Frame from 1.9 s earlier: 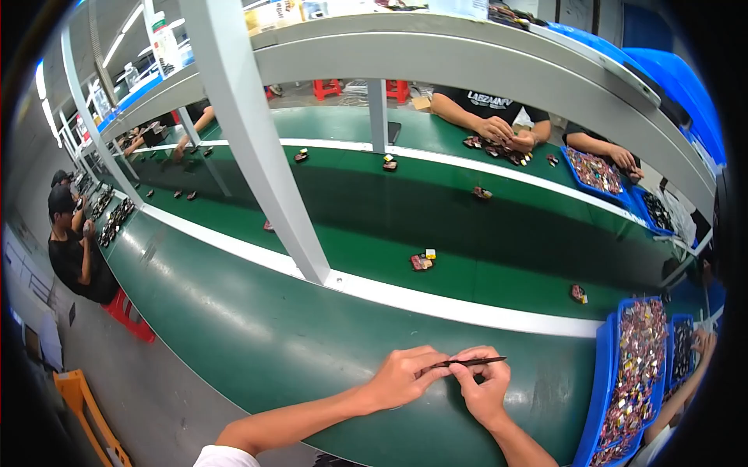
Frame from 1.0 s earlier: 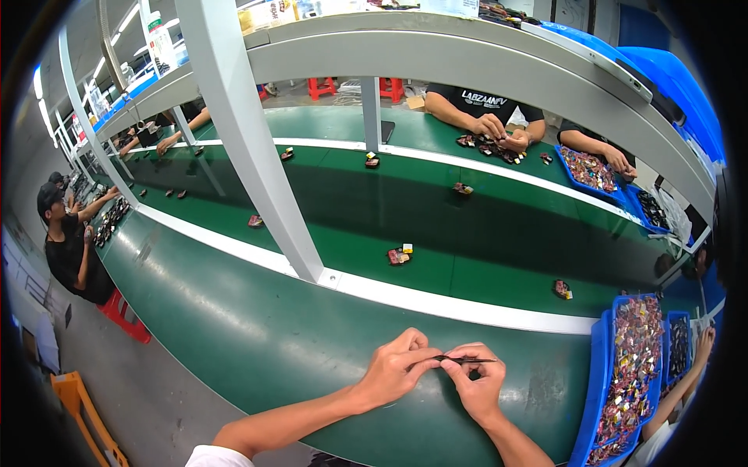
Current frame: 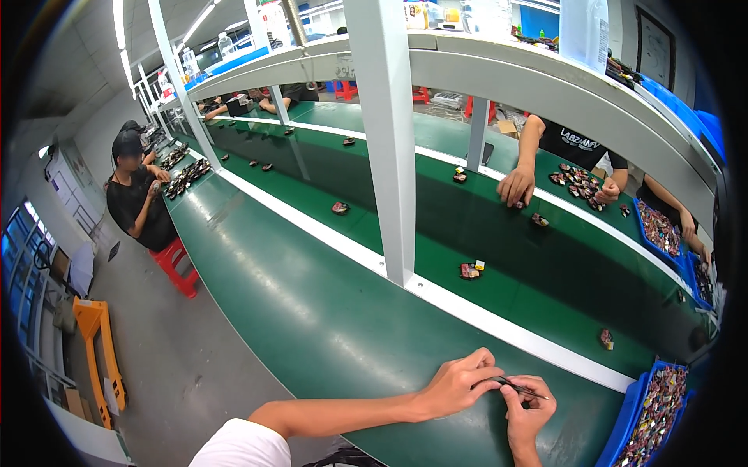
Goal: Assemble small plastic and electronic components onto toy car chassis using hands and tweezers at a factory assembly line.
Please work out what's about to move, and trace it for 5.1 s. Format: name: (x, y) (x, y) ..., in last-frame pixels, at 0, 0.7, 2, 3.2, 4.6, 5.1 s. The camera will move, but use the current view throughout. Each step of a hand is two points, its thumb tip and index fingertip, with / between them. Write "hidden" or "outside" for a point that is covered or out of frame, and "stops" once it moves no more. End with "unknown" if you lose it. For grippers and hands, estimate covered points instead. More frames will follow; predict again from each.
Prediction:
small black chassis with circuit board and battery: (607, 339) (607, 339) (607, 339) (607, 339) (532, 369) (525, 375)
left hand: (496, 382)/(497, 373) (493, 382)/(498, 373) (497, 383)/(500, 376) (536, 311)/(534, 307) (489, 361)/(486, 355) (489, 377)/(489, 368)

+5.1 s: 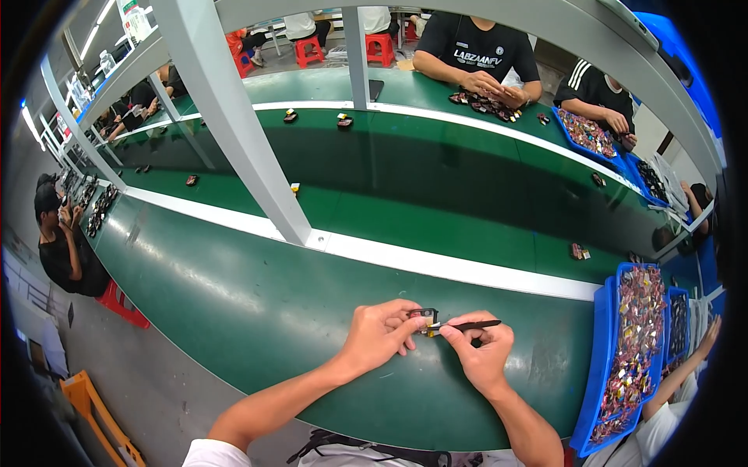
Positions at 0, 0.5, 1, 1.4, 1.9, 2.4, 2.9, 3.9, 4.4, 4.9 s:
small black chassis with circuit board and battery: (425, 320) (426, 318) (427, 319) (428, 319) (430, 318) (430, 319) (432, 318) (434, 322) (434, 326) (436, 335)
left hand: (421, 319)/(420, 310) (420, 317)/(425, 303) (420, 319)/(426, 304) (422, 321)/(428, 303) (422, 322)/(428, 303) (419, 318)/(427, 305) (421, 321)/(434, 303) (421, 323)/(436, 307) (422, 327)/(438, 311) (422, 329)/(441, 320)

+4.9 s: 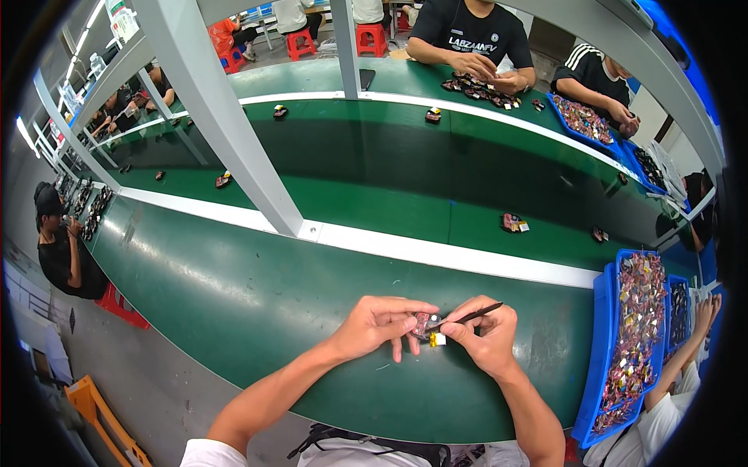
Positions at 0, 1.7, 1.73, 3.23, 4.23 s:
black tweezers: (469, 316) (455, 330) (454, 330) (476, 298) (470, 303)
small black chassis with circuit board and battery: (428, 326) (424, 317) (424, 317) (395, 202) (311, 189)
small black chassis with circuit board and battery: (513, 223) (513, 223) (513, 223) (513, 223) (434, 282)
left hand: (415, 320)/(434, 310) (414, 309)/(426, 302) (414, 310)/(426, 303) (386, 197)/(382, 195) (418, 262)/(413, 263)
right hand: (443, 326)/(449, 320) (434, 331)/(442, 325) (434, 331)/(442, 325) (457, 298)/(466, 292) (448, 309)/(456, 302)

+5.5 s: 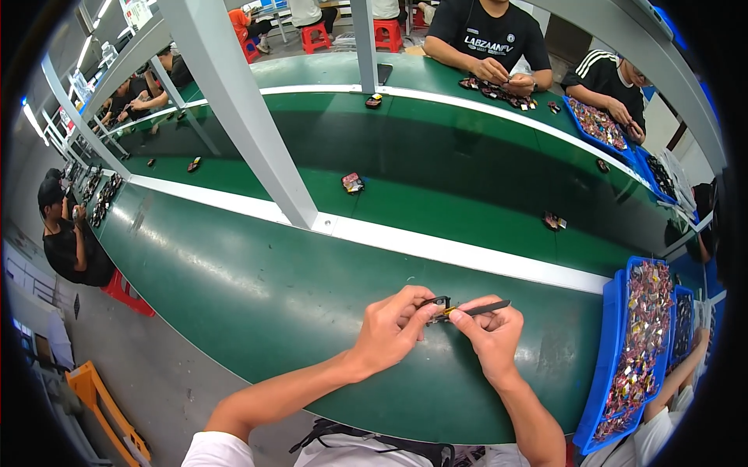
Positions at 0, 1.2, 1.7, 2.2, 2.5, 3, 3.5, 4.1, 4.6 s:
black tweezers: (476, 311) (476, 328) (476, 329) (478, 326) (476, 328) (484, 334) (476, 345) (475, 318) (472, 319)
small black chassis with circuit board and battery: (437, 309) (444, 311) (446, 310) (458, 310) (461, 309) (472, 313) (472, 318) (374, 188) (374, 188)
left hand: (432, 308)/(432, 297) (431, 301)/(436, 299) (432, 301)/(438, 297) (431, 302)/(437, 294) (431, 299)/(438, 293) (441, 309)/(447, 297) (440, 308)/(444, 297) (384, 164)/(378, 164) (481, 193)/(477, 191)
right hand: (455, 314)/(461, 310) (451, 323)/(460, 322) (451, 326)/(459, 323) (455, 324)/(464, 318) (455, 327)/(465, 320) (457, 329)/(464, 327) (452, 332)/(457, 334) (459, 314)/(469, 309) (456, 315)/(466, 312)

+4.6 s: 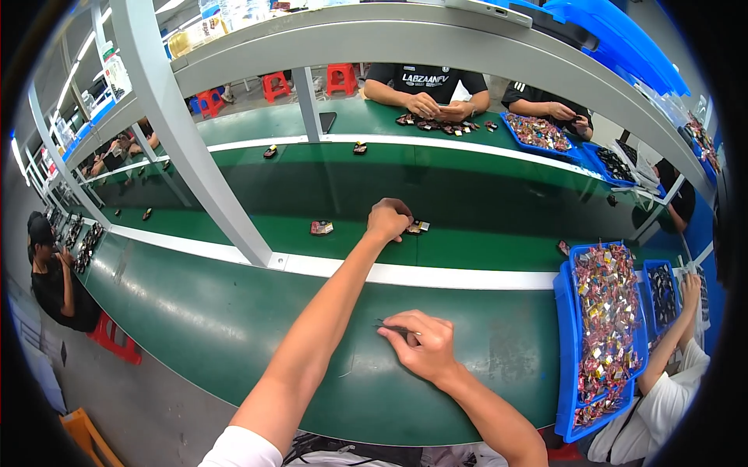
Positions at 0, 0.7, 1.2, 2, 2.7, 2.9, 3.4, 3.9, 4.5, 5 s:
black tweezers: (400, 330) (417, 314) (410, 323) (413, 322) (415, 320) (418, 322) (415, 328) (416, 327) (409, 335) (408, 345)
small black chassis with circuit board and battery: (415, 226) (370, 307) (360, 315) (369, 320) (375, 323) (379, 323) (381, 324) (382, 326) stops
left hand: (409, 218)/(407, 217) (368, 302)/(368, 297) (367, 319)/(369, 313) (369, 325)/(374, 313) (371, 322)/(376, 315) (371, 321)/(377, 315) (370, 322)/(377, 314) (370, 322)/(377, 314) (368, 319)/(375, 313) (374, 326)/(379, 315)
right hand: (384, 329)/(391, 324) (397, 320)/(404, 315) (393, 328)/(399, 322) (394, 328)/(399, 323) (395, 326)/(400, 323) (395, 328)/(400, 324) (393, 331)/(398, 326) (393, 332)/(399, 325) (389, 336)/(396, 331) (386, 340)/(389, 339)

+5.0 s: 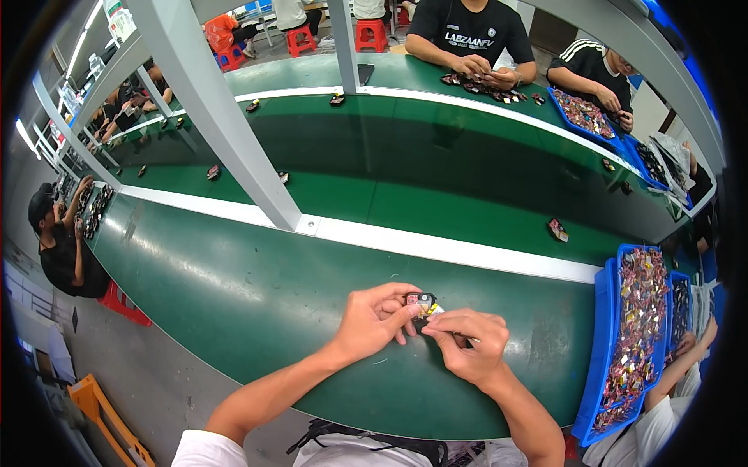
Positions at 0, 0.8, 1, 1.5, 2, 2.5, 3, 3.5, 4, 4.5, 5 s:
black tweezers: (453, 334) (448, 312) (443, 312) (438, 318) (440, 316) (446, 307) (467, 306) stops
small black chassis with circuit board and battery: (422, 308) (367, 191) (326, 182) stops
small black chassis with circuit board and battery: (557, 230) (557, 230) (557, 230) (557, 230) (548, 237) (432, 270) (420, 296) stops
left hand: (416, 307)/(421, 295) (367, 189)/(366, 186) (369, 167)/(361, 159) (525, 214)/(523, 208) (523, 224)/(517, 223) (403, 257)/(404, 254) (415, 292)/(414, 286) (412, 294)/(415, 284) (414, 295)/(419, 282) (415, 299)/(424, 285) (416, 296)/(427, 287)
right hand: (429, 325)/(434, 326) (436, 309)/(448, 303) (428, 312)/(438, 308) (425, 317)/(432, 314) (424, 316)/(433, 312) (428, 310)/(436, 303) (444, 309)/(451, 305) stops

